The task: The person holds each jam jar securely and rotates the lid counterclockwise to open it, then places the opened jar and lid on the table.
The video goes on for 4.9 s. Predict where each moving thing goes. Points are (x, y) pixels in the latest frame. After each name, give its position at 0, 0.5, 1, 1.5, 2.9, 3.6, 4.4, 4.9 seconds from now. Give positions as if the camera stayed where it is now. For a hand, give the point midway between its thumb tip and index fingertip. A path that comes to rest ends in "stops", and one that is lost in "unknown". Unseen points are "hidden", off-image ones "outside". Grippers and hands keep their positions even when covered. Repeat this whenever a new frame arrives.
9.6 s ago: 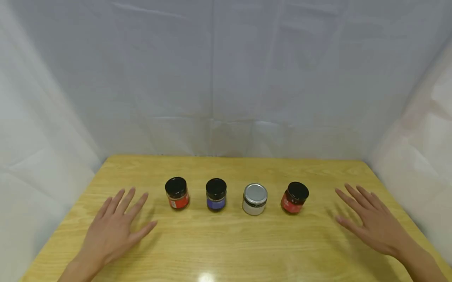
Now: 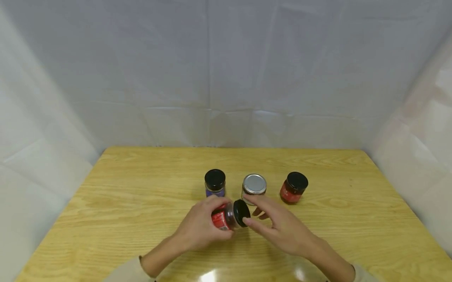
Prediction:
red-labeled glass jam jar with black lid: (230, 216) (233, 219) (234, 222) (234, 221) (236, 224) stops
left hand: (229, 217) (230, 220) (232, 223) (232, 223) (231, 225) stops
right hand: (238, 205) (234, 213) (235, 216) (235, 215) (236, 210) (237, 217) (238, 225) (238, 215)

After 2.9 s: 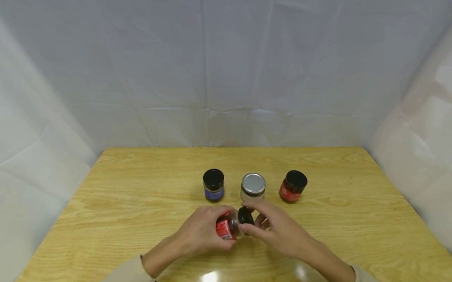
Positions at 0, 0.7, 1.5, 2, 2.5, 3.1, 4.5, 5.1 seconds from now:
right hand: (235, 210) (236, 217) (236, 225) (236, 214) (238, 225) (235, 221) (235, 224) (234, 227)

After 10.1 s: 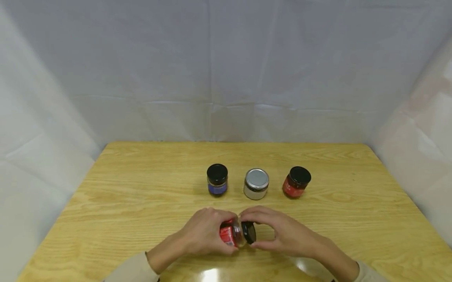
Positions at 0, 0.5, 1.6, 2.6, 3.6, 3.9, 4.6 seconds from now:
right hand: (238, 230) (238, 220) (240, 232) (239, 231) (238, 230) (238, 233) (237, 224)

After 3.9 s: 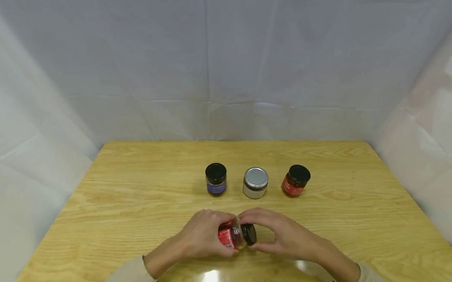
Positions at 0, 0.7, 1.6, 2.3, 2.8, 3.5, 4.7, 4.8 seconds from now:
right hand: (237, 232) (236, 223) (236, 220) (236, 232) (235, 223) (237, 238) stops

